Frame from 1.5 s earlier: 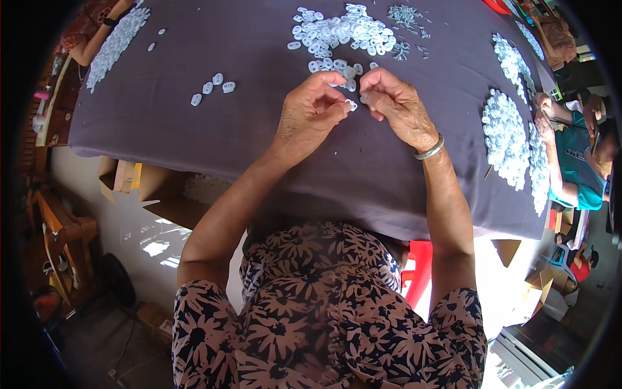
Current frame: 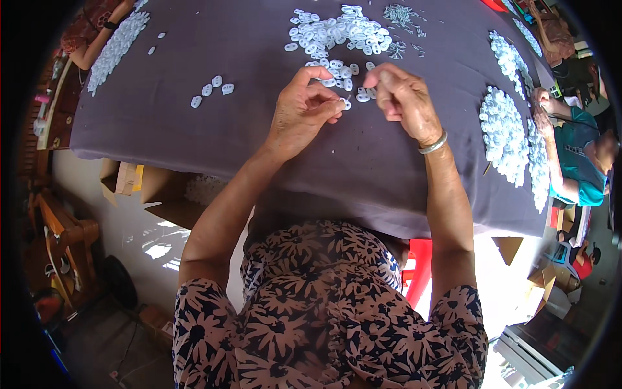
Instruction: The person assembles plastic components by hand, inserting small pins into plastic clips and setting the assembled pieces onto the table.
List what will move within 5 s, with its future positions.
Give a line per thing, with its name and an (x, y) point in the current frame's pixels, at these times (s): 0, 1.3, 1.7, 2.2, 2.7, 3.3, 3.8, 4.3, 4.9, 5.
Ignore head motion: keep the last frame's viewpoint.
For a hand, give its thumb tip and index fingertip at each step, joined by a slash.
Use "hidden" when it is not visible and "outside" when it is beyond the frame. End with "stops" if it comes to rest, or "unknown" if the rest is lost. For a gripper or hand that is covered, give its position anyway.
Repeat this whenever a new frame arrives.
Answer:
small white plastic clip insert: (346, 104) (330, 83) (330, 84) (351, 104) (353, 107) (353, 108) (354, 108) (351, 107) hidden hidden
white oval two-hole plastic shell: (363, 97) (340, 107) (344, 110) (356, 88) (356, 93) (357, 93) (357, 94) (349, 100) (350, 95) (350, 95)
left hand: (345, 103)/(333, 79) (325, 85)/(319, 67) (327, 86)/(319, 69) (348, 105)/(339, 85) (349, 108)/(341, 86) (350, 109)/(342, 88) (350, 109)/(344, 87) (346, 106)/(339, 85) (344, 100)/(340, 87) (343, 97)/(339, 83)
right hand: (382, 74)/(369, 84) (349, 110)/(348, 98) (349, 111)/(347, 100) (361, 85)/(356, 82) (362, 90)/(356, 86) (363, 91)/(356, 87) (364, 91)/(357, 87) (355, 98)/(350, 94) (348, 107)/(350, 91) (348, 107)/(350, 91)

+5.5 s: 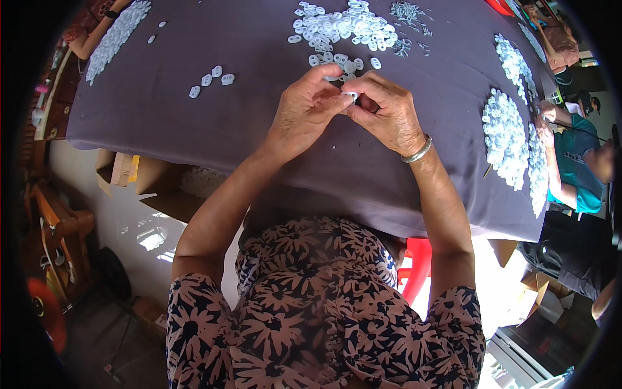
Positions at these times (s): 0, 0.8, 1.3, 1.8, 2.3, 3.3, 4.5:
white oval two-hole plastic shell: (351, 97) (349, 109) (349, 116) (284, 75) (228, 80) stops
white oval two-hole plastic shell: hidden hidden hidden (362, 88) (359, 90) (366, 99) (346, 129)
left hand: (348, 97)/(344, 78) (344, 104)/(354, 90) (344, 112)/(360, 91) (276, 71)/(280, 63) (290, 72)/(293, 63) (350, 103)/(350, 76) (346, 99)/(345, 70)
right hand: (349, 108)/(345, 87) (338, 121)/(351, 101) (340, 123)/(356, 116) (393, 65)/(400, 77) (361, 85)/(365, 78) (371, 90)/(368, 88) (357, 93)/(352, 91)

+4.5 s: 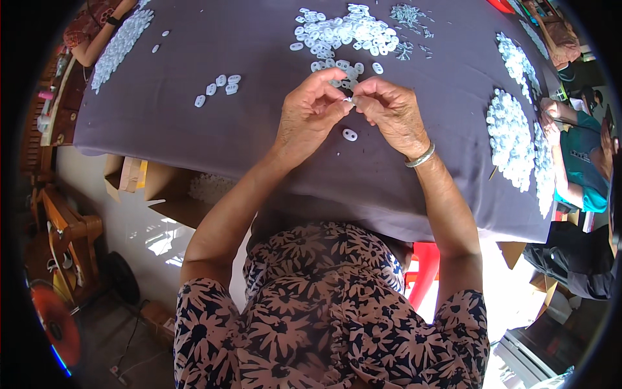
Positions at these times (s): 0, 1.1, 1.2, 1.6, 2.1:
small metal pin: hidden hidden hidden (372, 87) (347, 92)
right hand: (359, 99)/(354, 98) (427, 57)/(430, 53) (426, 61)/(430, 58) (374, 82)/(371, 82) (353, 88)/(348, 86)

